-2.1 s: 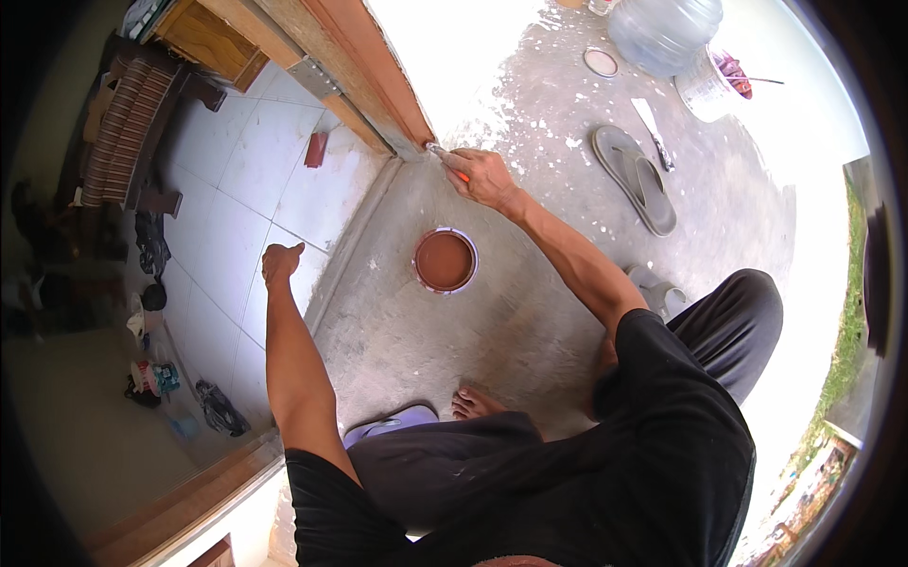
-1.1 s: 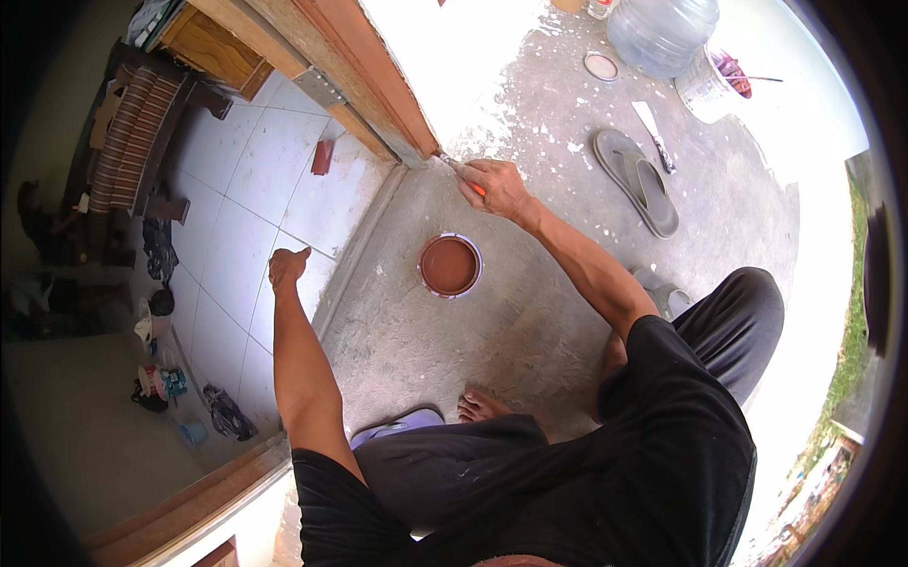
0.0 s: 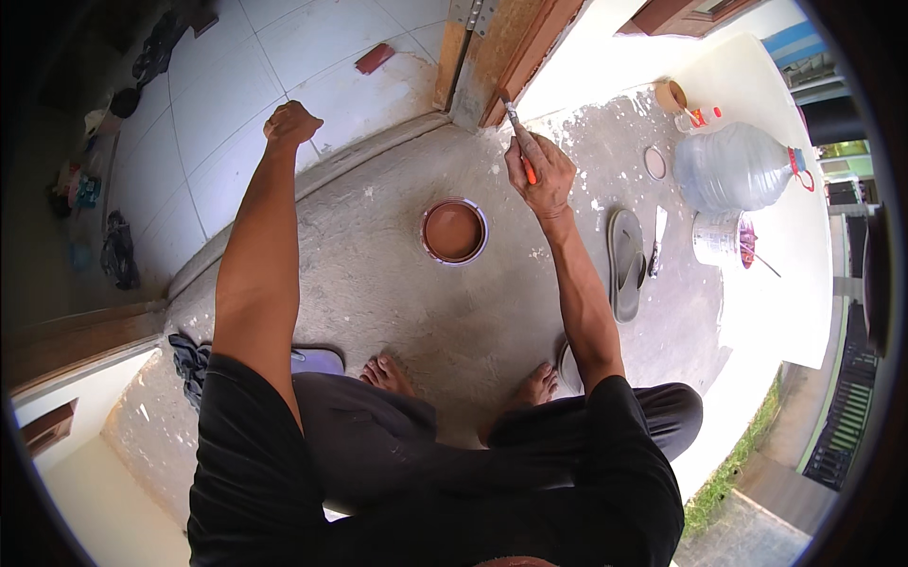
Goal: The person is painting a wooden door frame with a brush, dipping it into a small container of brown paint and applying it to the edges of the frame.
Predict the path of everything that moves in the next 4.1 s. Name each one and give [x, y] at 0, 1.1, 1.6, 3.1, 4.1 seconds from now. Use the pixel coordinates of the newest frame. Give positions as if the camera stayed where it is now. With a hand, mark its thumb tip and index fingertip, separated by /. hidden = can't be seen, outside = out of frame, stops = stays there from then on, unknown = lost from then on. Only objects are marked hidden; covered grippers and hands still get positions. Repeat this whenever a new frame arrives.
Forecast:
paintbrush with orange handle: [518, 137] [514, 145] [499, 132] [491, 150] [541, 104]
left hand: [320, 123]/[299, 121] [312, 106]/[305, 105] [320, 115]/[304, 113] stops
right hand: [516, 145]/[517, 128] [506, 147]/[502, 135] [500, 138]/[494, 123] [493, 156]/[490, 144] [533, 114]/[533, 95]

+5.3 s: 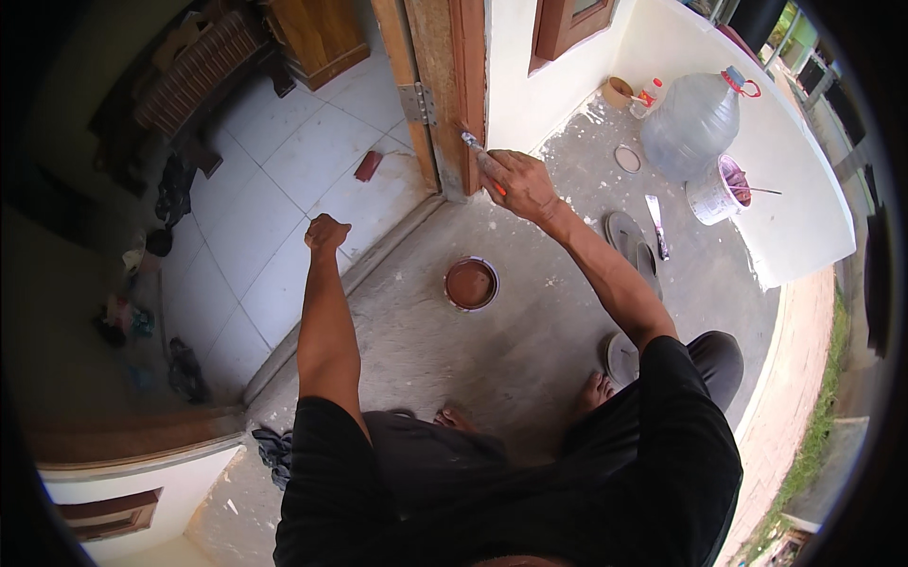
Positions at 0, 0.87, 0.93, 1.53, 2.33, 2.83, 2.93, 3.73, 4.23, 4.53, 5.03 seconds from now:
paintbrush with orange handle: [482, 159] [493, 155] [487, 167] [497, 198] [480, 272] [477, 277] [480, 274] [482, 279] [483, 281] [491, 257] [486, 276]
left hand: [348, 227]/[327, 229] [346, 219]/[332, 221] [343, 223]/[334, 224] [351, 226]/[348, 223] [375, 224]/[367, 222] [368, 225]/[365, 221] [376, 225]/[362, 224] [370, 225]/[353, 223] [362, 231]/[347, 229] [368, 224]/[350, 226] [366, 223]/[348, 227]
right hand: [483, 174]/[478, 156] [495, 165]/[487, 149] [490, 176]/[481, 162] [501, 198]/[501, 191] [477, 279]/[477, 270] [478, 283]/[478, 275] [480, 277]/[481, 272] [484, 286]/[482, 276] [480, 290]/[486, 284] [491, 259]/[499, 257] [489, 283]/[485, 275]

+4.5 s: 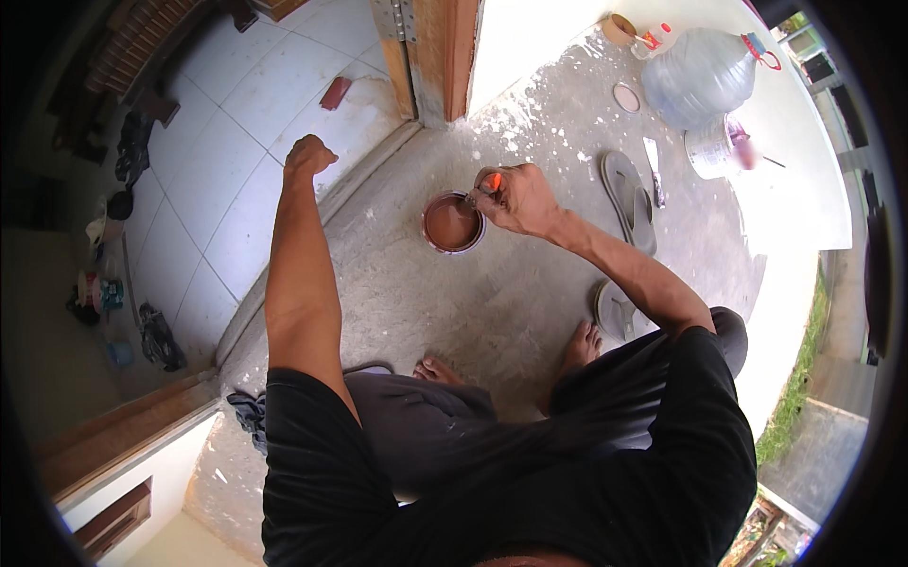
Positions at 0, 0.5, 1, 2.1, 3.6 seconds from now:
paintbrush with orange handle: [480, 193] [474, 215] [483, 235] [477, 263] [495, 199]
right hand: [479, 195]/[488, 193] [477, 224]/[473, 214] [491, 245]/[481, 236] [492, 272]/[479, 262] [492, 204]/[500, 202]

